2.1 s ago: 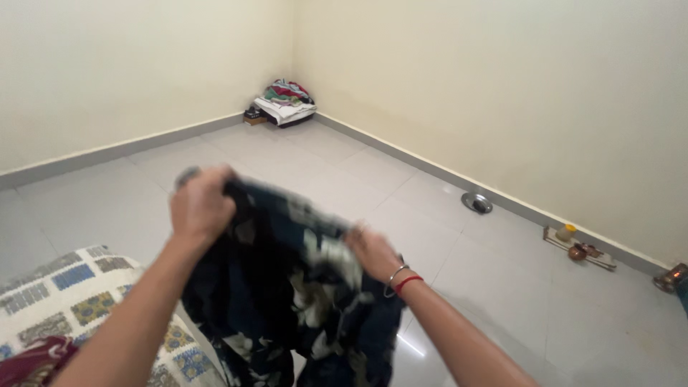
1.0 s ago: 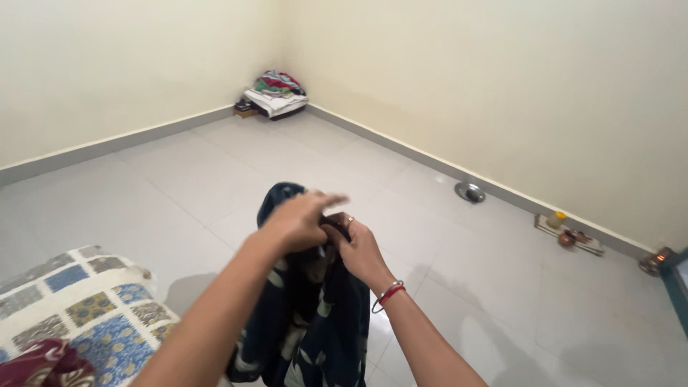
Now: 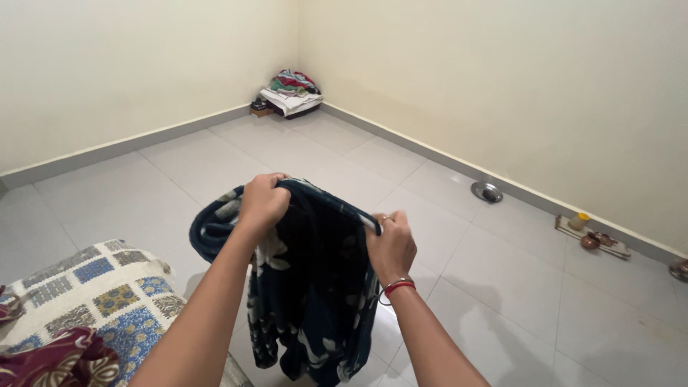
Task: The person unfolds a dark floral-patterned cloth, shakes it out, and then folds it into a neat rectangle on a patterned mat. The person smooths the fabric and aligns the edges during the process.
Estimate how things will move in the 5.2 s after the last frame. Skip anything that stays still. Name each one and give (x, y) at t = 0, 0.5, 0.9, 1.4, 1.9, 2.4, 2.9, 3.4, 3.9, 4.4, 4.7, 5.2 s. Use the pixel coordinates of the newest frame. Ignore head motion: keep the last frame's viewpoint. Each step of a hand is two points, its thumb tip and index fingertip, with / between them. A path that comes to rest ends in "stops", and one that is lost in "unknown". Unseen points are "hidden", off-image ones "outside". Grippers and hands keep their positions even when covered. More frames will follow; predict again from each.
dark blue floral blanket: (303, 274) (295, 278) (287, 285) (285, 276) (292, 283) (281, 288) (276, 289) (282, 285) (277, 290) (271, 293) (272, 285) (279, 284)
left hand: (278, 197)/(293, 184) (275, 192)/(286, 178) (275, 195)/(284, 182) (258, 189)/(266, 171) (273, 197)/(281, 182) (265, 200)/(269, 187) (268, 202)/(273, 192) (266, 198)/(271, 185) (268, 203)/(275, 191) (267, 204)/(275, 193) (248, 198)/(254, 186) (260, 198)/(266, 182)
right hand: (369, 223)/(374, 221) (343, 232)/(332, 236) (295, 264)/(316, 235) (336, 245)/(340, 233) (321, 248)/(328, 235) (312, 253)/(314, 249) (302, 267)/(304, 242) (312, 256)/(315, 251) (297, 273)/(306, 253) (293, 271)/(302, 256) (309, 260)/(310, 255) (317, 266)/(325, 246)

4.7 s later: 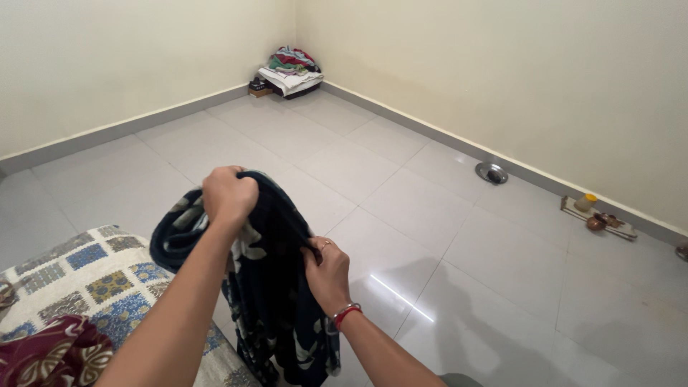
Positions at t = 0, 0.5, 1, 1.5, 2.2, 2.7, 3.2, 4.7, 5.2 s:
dark blue floral blanket: (267, 275) (274, 275) (269, 274) (279, 275) (302, 296) (320, 302) (298, 285) (275, 268) (272, 252)
left hand: (240, 186)/(248, 172) (253, 185)/(260, 168) (255, 188)/(265, 171) (244, 184)/(253, 166) (286, 233)/(283, 207) (331, 239)/(320, 234) (283, 211)/(281, 216) (279, 189)/(280, 186) (278, 169)/(277, 168)
right hand: (306, 249)/(306, 245) (313, 256)/(322, 235) (301, 267)/(303, 256) (336, 238)/(347, 228) (330, 227)/(333, 226) (328, 217)/(341, 203) (338, 271)/(358, 265) (330, 243)/(324, 243) (312, 240)/(326, 227)

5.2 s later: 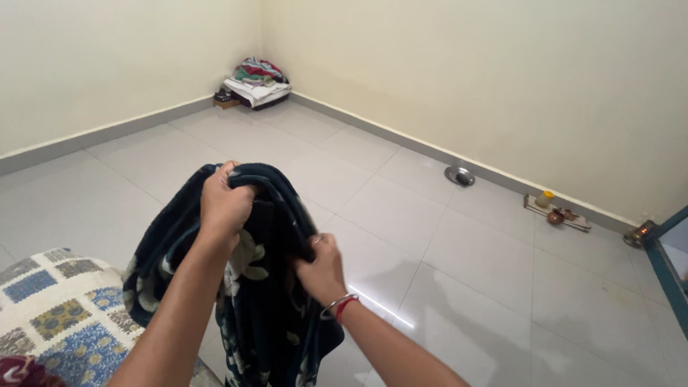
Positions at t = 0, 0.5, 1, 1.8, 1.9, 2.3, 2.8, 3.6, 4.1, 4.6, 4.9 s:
dark blue floral blanket: (253, 273) (266, 274) (254, 281) (272, 279) (280, 274) (270, 292) (281, 322) (236, 292) (227, 286) (222, 289) (227, 295)
left hand: (257, 185)/(255, 184) (247, 191)/(249, 182) (249, 198)/(249, 197) (220, 199)/(213, 205) (219, 205)/(210, 212) (219, 227)/(193, 212) (290, 250)/(287, 241) (223, 201)/(225, 193) (191, 192)/(190, 180) (192, 195)/(190, 183) (217, 199)/(217, 190)
right hand: (293, 257)/(307, 242) (333, 231)/(343, 219) (339, 235)/(344, 229) (371, 208)/(367, 199) (371, 207)/(371, 198) (348, 219)/(348, 216) (282, 244)/(286, 221) (297, 304)/(305, 266) (338, 244)/(336, 234) (324, 270)/(317, 275) (286, 286)/(304, 274)

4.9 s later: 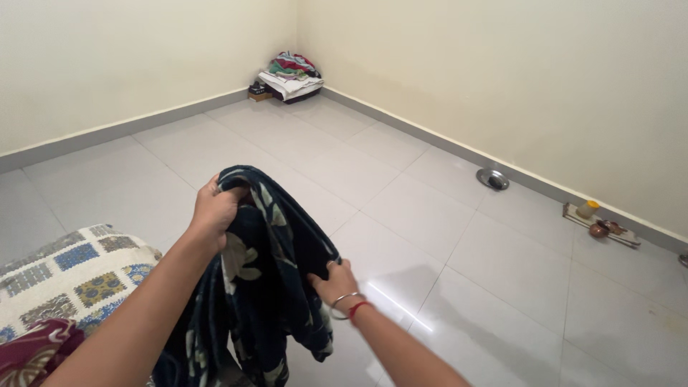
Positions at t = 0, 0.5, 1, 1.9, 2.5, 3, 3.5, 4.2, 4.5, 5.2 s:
dark blue floral blanket: (253, 279) (255, 282) (241, 288) (317, 277) (311, 264) (341, 299) (353, 267) (337, 252) (332, 251) (321, 257)
left hand: (248, 186)/(248, 178) (252, 182)/(252, 175) (216, 199)/(217, 192) (257, 198)/(265, 192) (258, 193)/(260, 189) (276, 158)/(287, 158) (366, 120)/(384, 168) (308, 109)/(316, 92) (285, 118)/(301, 104) (245, 133)/(306, 170)
right hand: (309, 276)/(327, 266) (284, 313)/(302, 270) (355, 270)/(351, 257) (436, 204)/(444, 186) (433, 199)/(439, 197) (444, 170)/(441, 160) (428, 156)/(422, 157) (350, 166)/(337, 148) (335, 176)/(330, 154) (314, 173)/(325, 155)

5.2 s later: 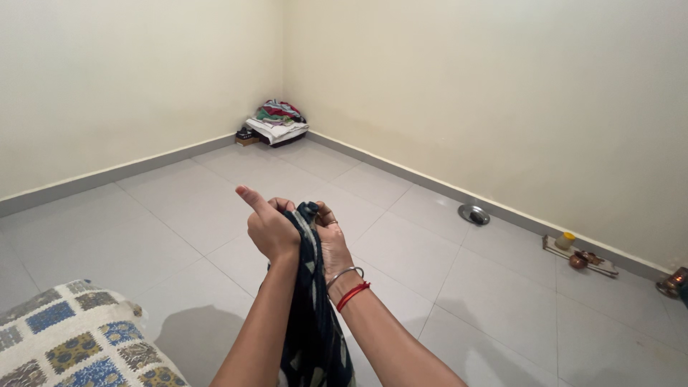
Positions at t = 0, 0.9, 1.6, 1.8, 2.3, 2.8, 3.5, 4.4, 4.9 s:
dark blue floral blanket: (312, 306) (304, 308) (308, 311) (310, 314) (310, 340) (296, 324) (287, 305) (266, 302) (276, 305)
left hand: (237, 188)/(296, 219) (241, 174)/(291, 220) (250, 169)/(293, 219) (253, 173)/(294, 223) (289, 191)/(298, 243) (255, 184)/(268, 217) (164, 194)/(171, 196) (108, 196)/(118, 204) (112, 188)/(125, 200)
right hand: (304, 220)/(314, 203) (304, 219)/(292, 219) (314, 238)/(303, 219) (312, 244)/(298, 226) (319, 261)/(308, 245) (315, 293)/(327, 269) (354, 260)/(351, 265) (381, 255)/(374, 252) (403, 273)/(410, 292)

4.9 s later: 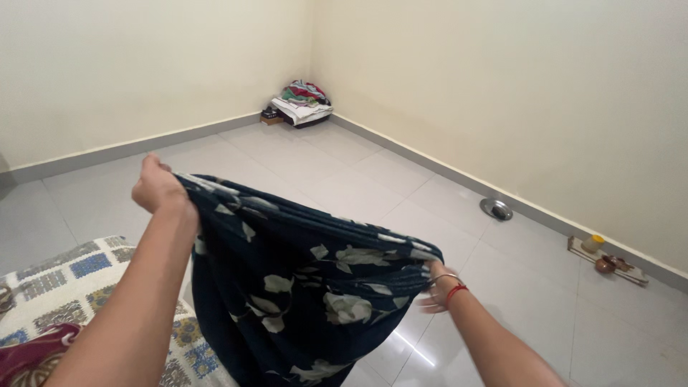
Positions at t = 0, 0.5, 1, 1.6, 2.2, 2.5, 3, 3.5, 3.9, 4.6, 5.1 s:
dark blue floral blanket: (301, 279) (301, 290) (297, 287) (289, 290) (318, 291) (326, 290) (338, 284) (322, 286) (207, 299) outside outside
left hand: (156, 157)/(167, 169) (137, 184)/(147, 192) (138, 184)/(145, 197) (114, 189)/(124, 195) (174, 201)/(182, 210) (189, 188)/(197, 199) (198, 173)/(209, 184) (142, 160)/(150, 173) outside outside outside
right hand: (425, 259)/(431, 279) (408, 245)/(405, 243) (442, 257)/(440, 262) (450, 259)/(454, 249) (477, 248)/(471, 239) (497, 241)/(492, 231) (541, 251)/(534, 242) (502, 222)/(495, 213) (437, 111)/(428, 98) outside outside

